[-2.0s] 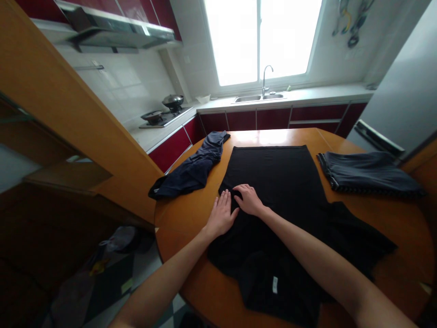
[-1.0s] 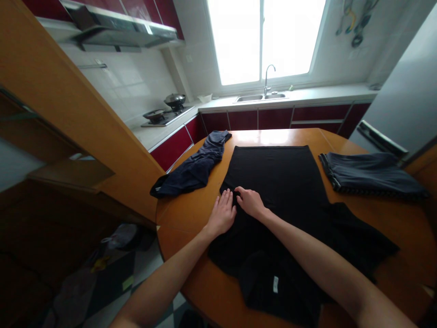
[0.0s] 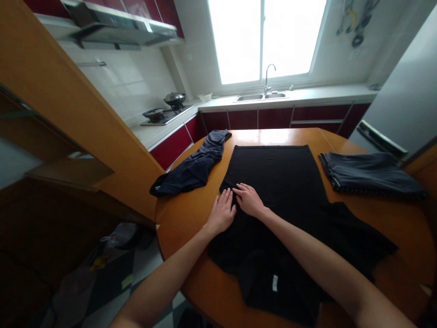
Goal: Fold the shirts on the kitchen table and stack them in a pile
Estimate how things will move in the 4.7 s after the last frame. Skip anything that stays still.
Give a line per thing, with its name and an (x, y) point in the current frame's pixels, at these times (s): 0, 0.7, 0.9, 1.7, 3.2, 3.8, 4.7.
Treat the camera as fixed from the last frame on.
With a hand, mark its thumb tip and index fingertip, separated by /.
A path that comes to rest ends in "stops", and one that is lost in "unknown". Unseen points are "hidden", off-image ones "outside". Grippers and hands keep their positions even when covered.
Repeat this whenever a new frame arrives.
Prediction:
black polo shirt: (281, 215) (282, 216) (281, 215) (281, 214) (277, 213) (277, 213) (273, 209)
left hand: (235, 205)/(233, 192) (234, 205)/(233, 192) (234, 205)/(234, 192) (232, 202)/(229, 190) (236, 204)/(233, 192) (268, 204)/(270, 188) (331, 239)/(336, 221)
right hand: (237, 195)/(232, 189) (237, 195)/(233, 189) (237, 195)/(232, 189) (237, 196)/(232, 189) (241, 196)/(236, 184) (371, 217)/(370, 210) (366, 228)/(367, 227)

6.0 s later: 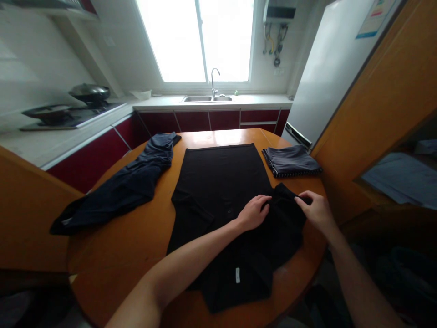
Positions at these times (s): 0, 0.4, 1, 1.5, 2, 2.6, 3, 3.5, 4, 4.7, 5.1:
left hand: (269, 205)/(274, 199) (262, 193)/(260, 183) (266, 204)/(268, 190) (264, 203)/(267, 191) (261, 201)/(266, 198) (257, 201)/(264, 199) (257, 200)/(264, 197) (268, 211)/(269, 197) (235, 177)/(241, 172) (195, 191)/(202, 189) (195, 193)/(201, 190)
right hand: (296, 197)/(298, 200) (263, 214)/(261, 214) (266, 180)/(264, 185) (265, 183)/(265, 186) (265, 183)/(265, 185) (266, 184)/(265, 183) (279, 176)/(274, 176) (265, 186)/(258, 181) (270, 183)/(263, 178) (255, 218)/(257, 219) (252, 204)/(252, 207)

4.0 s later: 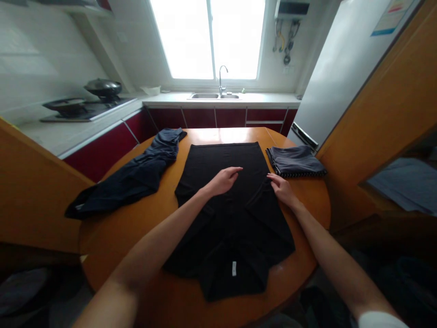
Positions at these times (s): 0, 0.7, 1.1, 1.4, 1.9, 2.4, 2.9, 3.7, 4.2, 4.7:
left hand: (237, 174)/(244, 169) (198, 186)/(204, 184) (197, 187)/(204, 185) (198, 190)/(204, 187) (198, 190)/(204, 188) (191, 187)/(197, 184) (193, 187)/(199, 185) stops
right hand: (272, 182)/(266, 177) (255, 215)/(257, 217) (252, 201)/(252, 205) (259, 196)/(262, 184) (264, 187)/(267, 178) (255, 195)/(254, 181) (246, 208)/(247, 189) (254, 196)/(252, 199) (251, 203)/(250, 204) (252, 203)/(252, 206)

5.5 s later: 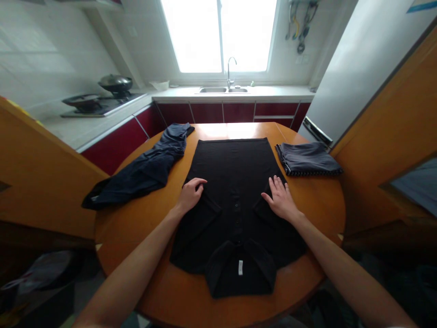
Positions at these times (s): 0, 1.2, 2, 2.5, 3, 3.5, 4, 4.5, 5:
left hand: (203, 184)/(208, 183) (203, 184)/(208, 183) (217, 196)/(219, 184) (217, 196)/(218, 184) (210, 189)/(208, 180) (206, 185)/(206, 178) (213, 192)/(212, 182) stops
right hand: (263, 192)/(270, 179) (274, 188)/(283, 179) (254, 204)/(256, 186) (254, 206)/(254, 188) unknown

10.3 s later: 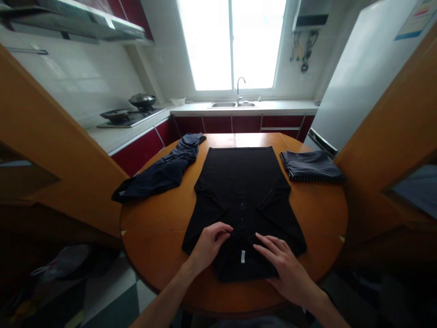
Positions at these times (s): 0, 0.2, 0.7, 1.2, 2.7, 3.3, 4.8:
left hand: (229, 233)/(233, 232) (231, 237)/(235, 233) (230, 238)/(239, 229) (230, 231)/(235, 236) (236, 254)/(242, 239) (231, 250)/(239, 236) (221, 256)/(230, 247)
right hand: (274, 271)/(253, 247) (274, 272)/(253, 247) (274, 271)/(253, 246) (275, 272)/(253, 246) (275, 272)/(253, 247) (273, 271)/(253, 247) (269, 249)/(260, 242)

